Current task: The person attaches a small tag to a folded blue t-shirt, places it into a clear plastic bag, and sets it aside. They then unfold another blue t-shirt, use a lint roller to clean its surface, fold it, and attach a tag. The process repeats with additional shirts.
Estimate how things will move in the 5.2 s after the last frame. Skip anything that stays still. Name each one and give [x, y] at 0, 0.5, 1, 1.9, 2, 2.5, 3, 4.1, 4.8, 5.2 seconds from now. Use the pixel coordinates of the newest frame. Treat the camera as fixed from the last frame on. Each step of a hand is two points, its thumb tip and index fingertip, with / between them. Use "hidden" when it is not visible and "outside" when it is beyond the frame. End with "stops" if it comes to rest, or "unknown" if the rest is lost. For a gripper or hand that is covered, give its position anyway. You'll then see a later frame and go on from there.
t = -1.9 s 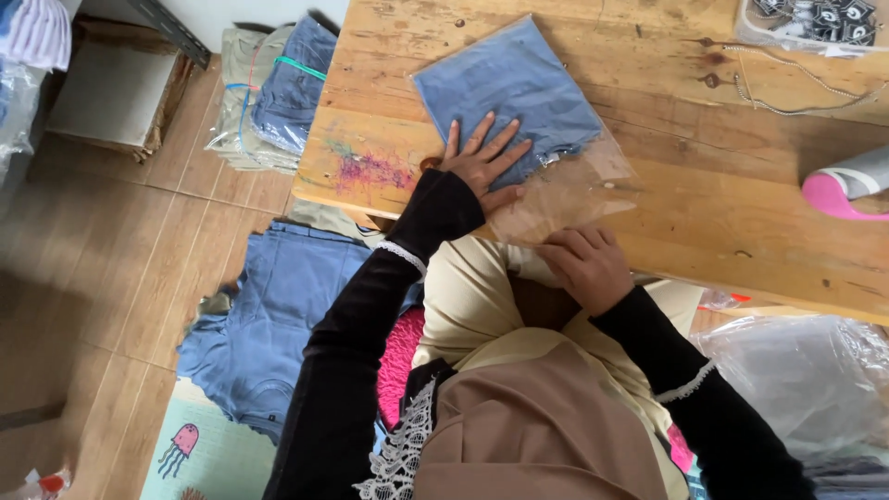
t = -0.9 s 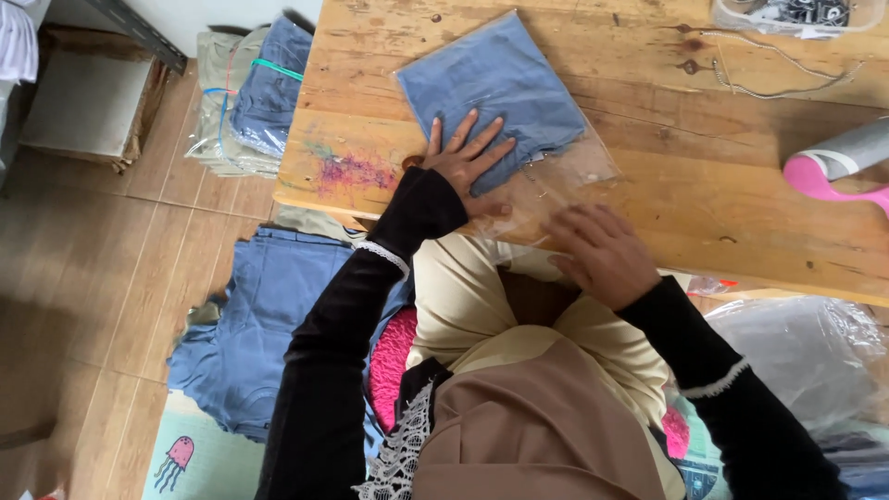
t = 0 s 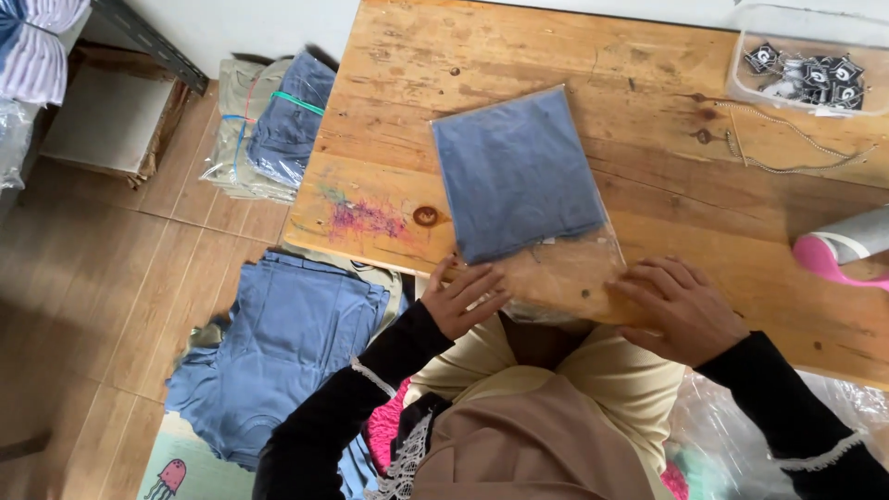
blue t-shirt in clear plastic bag: [518, 181] [521, 186] [516, 179] [523, 175] [526, 176] [522, 168] [525, 167] [620, 232] [567, 207] [571, 201]
left hand: [489, 296]/[508, 293] [478, 294]/[485, 289] [459, 233]/[464, 225] [462, 206]/[450, 204] [464, 205]/[451, 193] [475, 197]/[475, 195] [488, 257]/[494, 211] [507, 123]/[496, 92] [552, 205]/[540, 151] [549, 198]/[537, 147]
right hand: [619, 332]/[610, 284] [610, 341]/[610, 281] [608, 208]/[603, 201] [588, 201]/[600, 196] [588, 200]/[606, 191] [534, 226]/[530, 204] [529, 242]/[531, 199] [715, 142]/[758, 78] [549, 201]/[555, 159] [547, 248]/[557, 201]

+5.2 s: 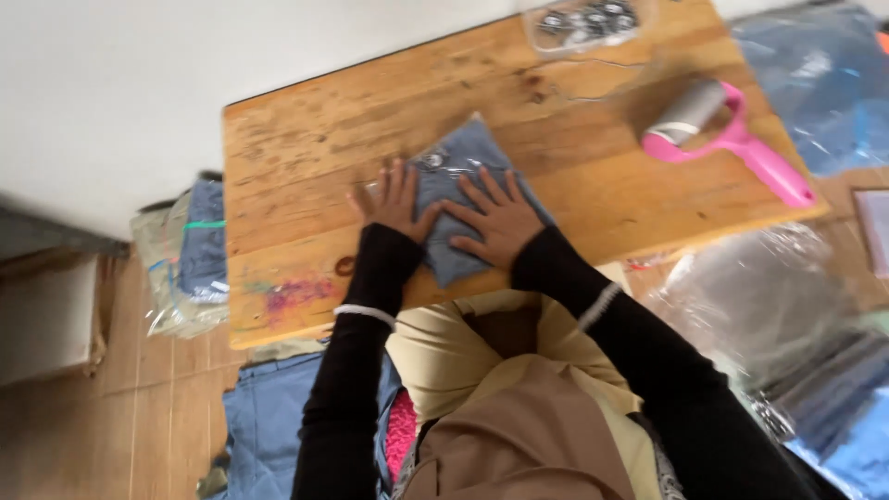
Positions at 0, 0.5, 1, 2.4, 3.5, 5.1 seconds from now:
blue t-shirt: [274, 431] [274, 431] [274, 431] [274, 431] [226, 474] [430, 232]
left hand: [444, 208]/[417, 172] [400, 195]/[381, 185] [386, 194]/[356, 173] [422, 388]/[408, 367] [335, 454]/[304, 464] [221, 176]/[222, 168]
right hand: [455, 247]/[447, 207] [505, 244]/[505, 200] [486, 173]/[489, 149] [657, 351]/[635, 303] [299, 382]/[300, 380] [581, 27]/[580, 21]

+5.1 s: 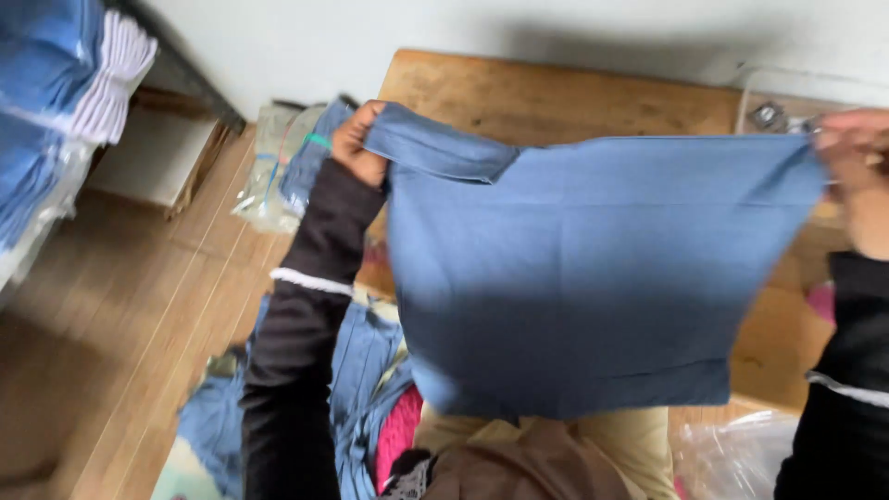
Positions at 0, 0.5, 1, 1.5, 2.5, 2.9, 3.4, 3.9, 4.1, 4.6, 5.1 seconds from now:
blue t-shirt: [569, 271] [562, 174] [575, 177] [546, 201] [514, 180] [520, 202] [529, 204] [520, 189] [518, 180] [549, 198] [568, 212]
pink lint roller: [822, 300] [822, 300] [822, 300] [797, 322] [423, 135] [586, 176] [583, 172] [495, 91] [497, 65] [650, 226] [846, 317]
left hand: [393, 124]/[399, 118] [493, 74]/[488, 45] [486, 194]/[480, 144] [384, 283]/[353, 243] [452, 294]/[448, 252] [470, 164]/[463, 156] [495, 104]/[495, 56] [479, 135]/[449, 75] [475, 132]/[454, 78] [509, 161]/[507, 115] [485, 226]/[465, 180]
right hand: [819, 133]/[819, 126] [661, 138]/[674, 102] [682, 223]/[693, 177] [724, 348]/[723, 307] [445, 144]/[443, 114] [599, 193]/[603, 167] [600, 192]/[606, 164] [513, 104]/[510, 78] [523, 83]/[522, 57] [677, 263]/[679, 234] [864, 361]/[877, 337]

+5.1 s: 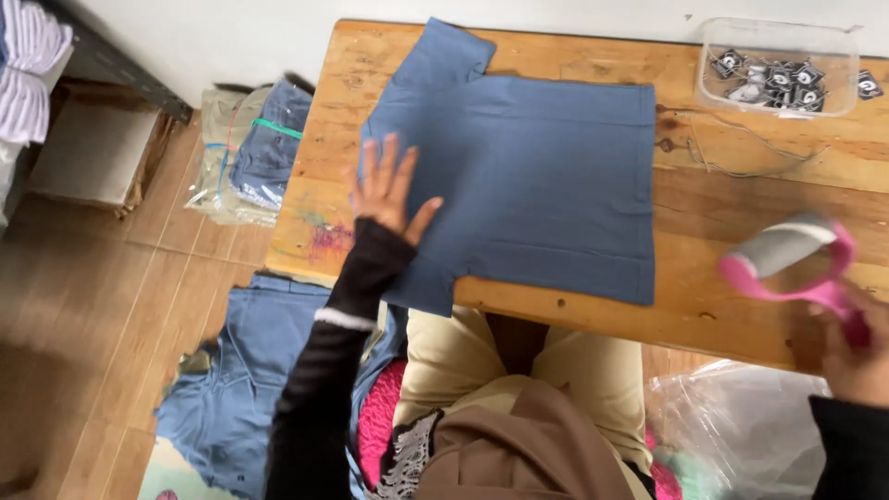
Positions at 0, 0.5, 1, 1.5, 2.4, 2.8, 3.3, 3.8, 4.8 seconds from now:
blue t-shirt: [521, 181] [502, 187] [503, 168] [505, 172] [516, 188] [502, 200] [526, 199] [551, 231] [524, 196]
pink lint roller: [799, 264] [752, 241] stops
left hand: [437, 201]/[412, 154] [391, 304]/[383, 307] [361, 185]/[365, 182] [424, 243]/[420, 199] [429, 61]/[422, 57] [382, 193]/[391, 140] [456, 189]/[450, 123] [588, 345]/[601, 336] [466, 210]/[473, 201]
right hand: [815, 306]/[827, 282] [631, 309]/[631, 296] [659, 226]/[664, 222] [579, 275]/[572, 227] [621, 129]/[622, 116] [597, 197]/[597, 170] [575, 220]/[587, 170] [665, 304]/[674, 274] [617, 113]/[600, 113]

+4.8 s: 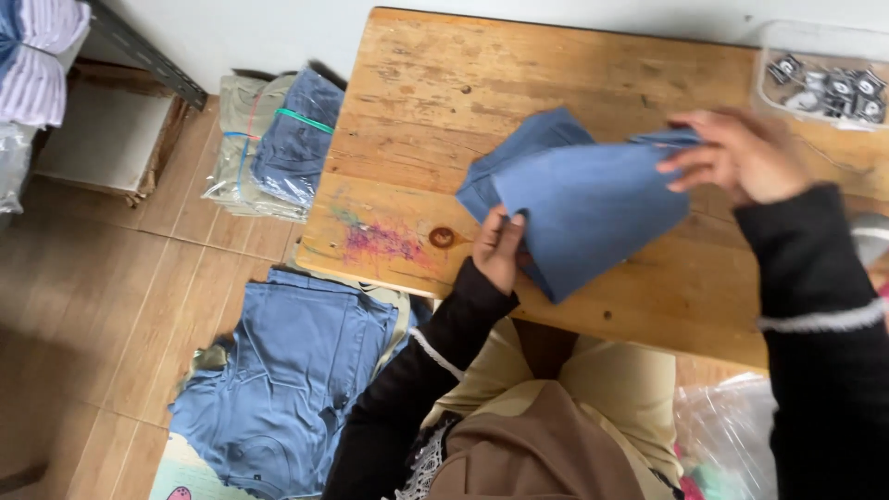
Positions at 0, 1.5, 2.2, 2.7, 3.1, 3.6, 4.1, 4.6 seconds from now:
blue t-shirt: [583, 206] [554, 198] [532, 196] [552, 190] [554, 222] [645, 138] [615, 178] [616, 178]
pink lint roller: [872, 250] [827, 251] [594, 175] [723, 177] [857, 253] [857, 253] [821, 242] [544, 164]
left hand: [519, 218]/[525, 208] [570, 346]/[562, 295] [558, 340]/[556, 291] [556, 222]/[572, 189] [576, 155]/[591, 133] [599, 72]/[617, 62] [568, 322]/[590, 265] [580, 334]/[583, 281]
right hand: [696, 124]/[671, 123] [822, 304]/[825, 282] [624, 206]/[639, 171] [743, 226]/[768, 195] [708, 234]/[740, 201] [712, 148]/[755, 111] [822, 277]/[868, 255] [575, 196]/[580, 166]

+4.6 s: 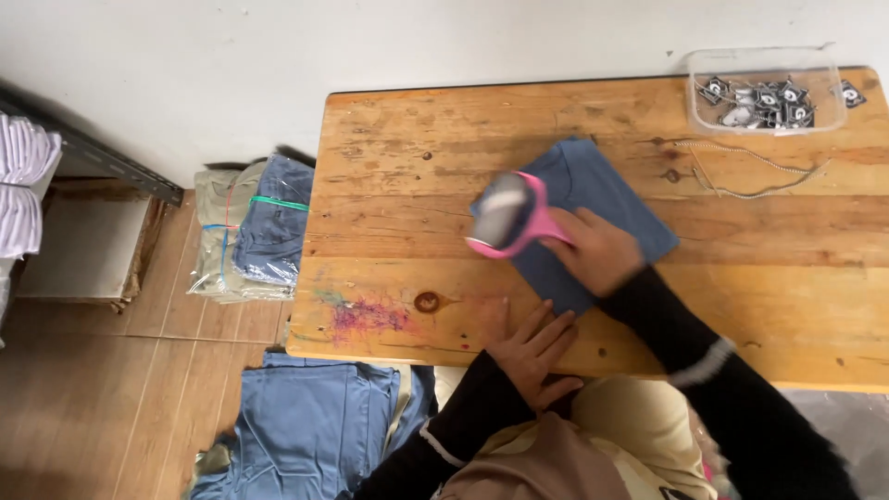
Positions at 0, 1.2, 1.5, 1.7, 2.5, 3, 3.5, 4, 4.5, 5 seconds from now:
blue t-shirt: [583, 222] [595, 239] [581, 233] [588, 232] [579, 248] [582, 261] [566, 272] stops
pink lint roller: [514, 217] [799, 257] stops
small black tag with chain: hidden hidden hidden hidden [774, 42] [713, 132] [593, 260] stops
left hand: [584, 382]/[575, 326] [635, 310]/[637, 266] [663, 291]/[668, 232] [663, 295]/[673, 238] [656, 315]/[671, 259] [608, 223]/[604, 181] [544, 202]/[538, 196] [554, 202]/[552, 182] [552, 197]/[554, 179] [562, 201]/[556, 181]
right hand: [549, 243]/[548, 214] [869, 274]/[884, 231] [795, 111]/[793, 91] [733, 78]/[734, 70] [797, 42]/[800, 35] [730, 124]/[719, 108] [562, 207]/[560, 191] [565, 202]/[566, 181] [563, 204]/[562, 193] [561, 201]/[563, 193]

